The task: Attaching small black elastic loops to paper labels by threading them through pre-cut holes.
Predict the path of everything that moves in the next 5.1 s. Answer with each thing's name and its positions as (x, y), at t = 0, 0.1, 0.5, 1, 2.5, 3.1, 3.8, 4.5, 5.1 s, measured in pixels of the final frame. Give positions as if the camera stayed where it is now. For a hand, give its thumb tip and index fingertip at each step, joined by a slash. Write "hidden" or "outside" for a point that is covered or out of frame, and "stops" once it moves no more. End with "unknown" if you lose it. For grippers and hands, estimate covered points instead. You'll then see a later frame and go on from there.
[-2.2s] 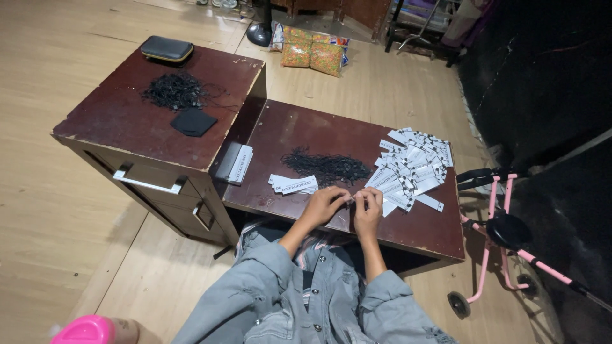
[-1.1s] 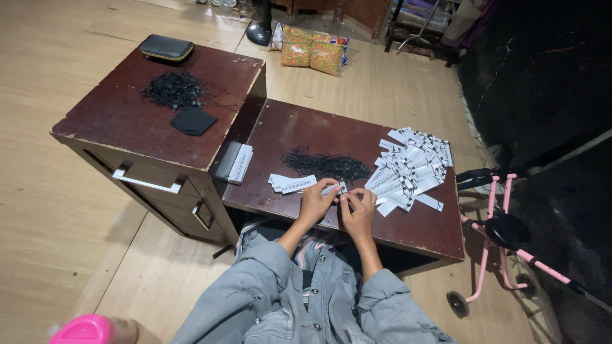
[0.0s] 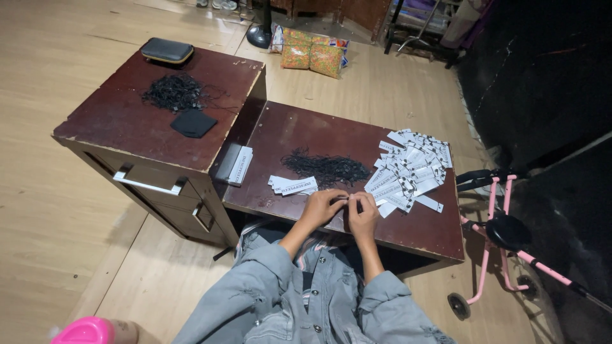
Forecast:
white printed paper label: hidden hidden (338, 198) (334, 194) (336, 205) (334, 207) (333, 201) (351, 185) (378, 181)
left hand: (345, 202)/(349, 195) (346, 202)/(349, 196) (346, 200)/(348, 194) (343, 192)/(343, 186) (340, 190)/(345, 183) (340, 191)/(342, 186) (336, 188)/(338, 182) (331, 184)/(336, 176) (330, 184)/(335, 179)
right hand: (352, 195)/(350, 202) (353, 194)/(351, 201) (357, 193)/(354, 200) (351, 192)/(348, 198) (349, 194)/(345, 197) (346, 196)/(343, 201) (341, 199)/(343, 207) (355, 194)/(350, 196) (369, 197)/(374, 188)

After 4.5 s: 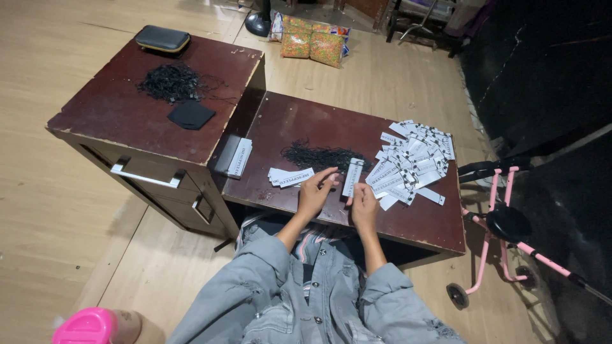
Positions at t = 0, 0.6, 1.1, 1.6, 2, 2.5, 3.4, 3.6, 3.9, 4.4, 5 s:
white printed paper label: (353, 178) (380, 174) (388, 177) stops
left hand: (333, 177)/(337, 169) (331, 177)/(337, 172) (331, 177)/(337, 173) (331, 177)/(337, 173) (332, 177)/(337, 174) (336, 180)/(339, 177) (339, 179)/(340, 178) (336, 182)/(338, 180) (340, 189)/(342, 185) (336, 188)/(338, 189) (325, 180)/(328, 184)
right hand: (357, 187)/(352, 189) (371, 190)/(376, 181) (380, 184)/(377, 183) (388, 183)/(374, 187) (354, 184)/(358, 185) (347, 187)/(351, 191) (336, 193)/(340, 194) (338, 192)/(346, 184) (340, 197)/(338, 175) (336, 193)/(340, 191) (360, 183)/(357, 183)

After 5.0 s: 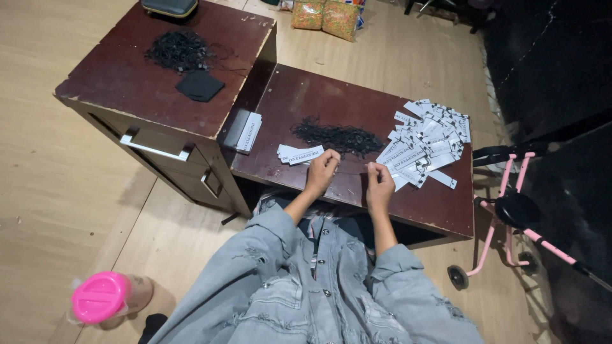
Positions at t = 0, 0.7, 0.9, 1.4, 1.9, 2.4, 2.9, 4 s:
white printed paper label: (306, 155) (306, 155) (306, 155) (306, 155) (306, 155) (330, 155) (335, 153) (358, 163)
thin black elastic loop: (353, 171) (357, 162) (360, 163) (372, 185) (370, 185) (368, 184) (368, 184) (363, 164)
left hand: (336, 159)/(340, 163) (328, 150)/(330, 160) (325, 148)/(330, 157) (327, 159)/(325, 145) (328, 153)/(321, 150) (326, 169)/(328, 160) (333, 165)/(333, 156) (360, 148)/(359, 142)
right hand: (372, 164)/(369, 163) (392, 166)/(395, 172) (398, 165)/(398, 170) (380, 164)/(381, 163) (379, 164)/(380, 163) (374, 164)/(374, 162) (373, 164)/(373, 162) (368, 154)/(368, 153)

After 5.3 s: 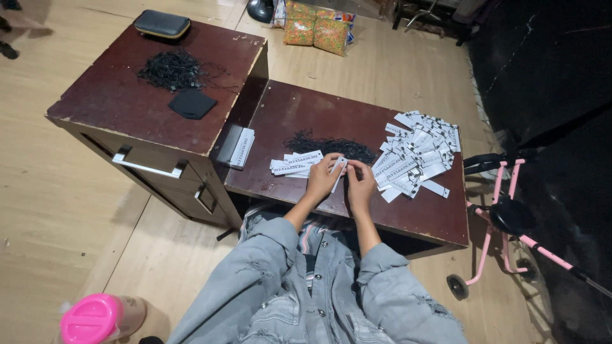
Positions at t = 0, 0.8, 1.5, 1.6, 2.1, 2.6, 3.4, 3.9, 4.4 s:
white printed paper label: (338, 170) (344, 168) (340, 168) (340, 166) (340, 165) (341, 166) (340, 165) (330, 159) (334, 157)
thin black elastic loop: (347, 174) (351, 172) (349, 173) (349, 173) (347, 173) (348, 174) (353, 169) (342, 163) (341, 163)
left hand: (341, 164)/(342, 154) (345, 170)/(351, 162) (344, 169)/(350, 156) (344, 169)/(351, 151) (343, 168)/(347, 150) (344, 167)/(348, 151) (341, 165)/(345, 153) (332, 154)/(334, 142) (335, 156)/(338, 143)
right hand: (349, 166)/(350, 161) (352, 169)/(357, 163) (347, 165)/(351, 161) (347, 163)/(348, 162) (348, 164)/(349, 161) (351, 163)/(350, 161) (366, 159)/(365, 163) (346, 164)/(349, 163) (344, 165)/(346, 166)

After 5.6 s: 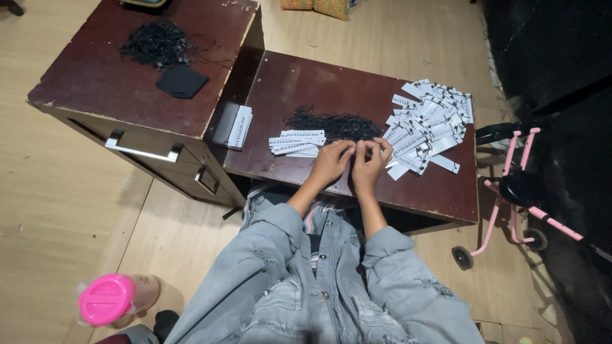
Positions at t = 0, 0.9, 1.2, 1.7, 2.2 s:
left hand: (353, 149)/(356, 145) (341, 136)/(341, 131) (339, 137)/(339, 130) (344, 141)/(347, 135) (352, 149)/(358, 145)
right hand: (360, 142)/(362, 146) (348, 144)/(352, 148) (348, 145)/(351, 148) (347, 147)/(350, 148) (360, 143)/(361, 146)

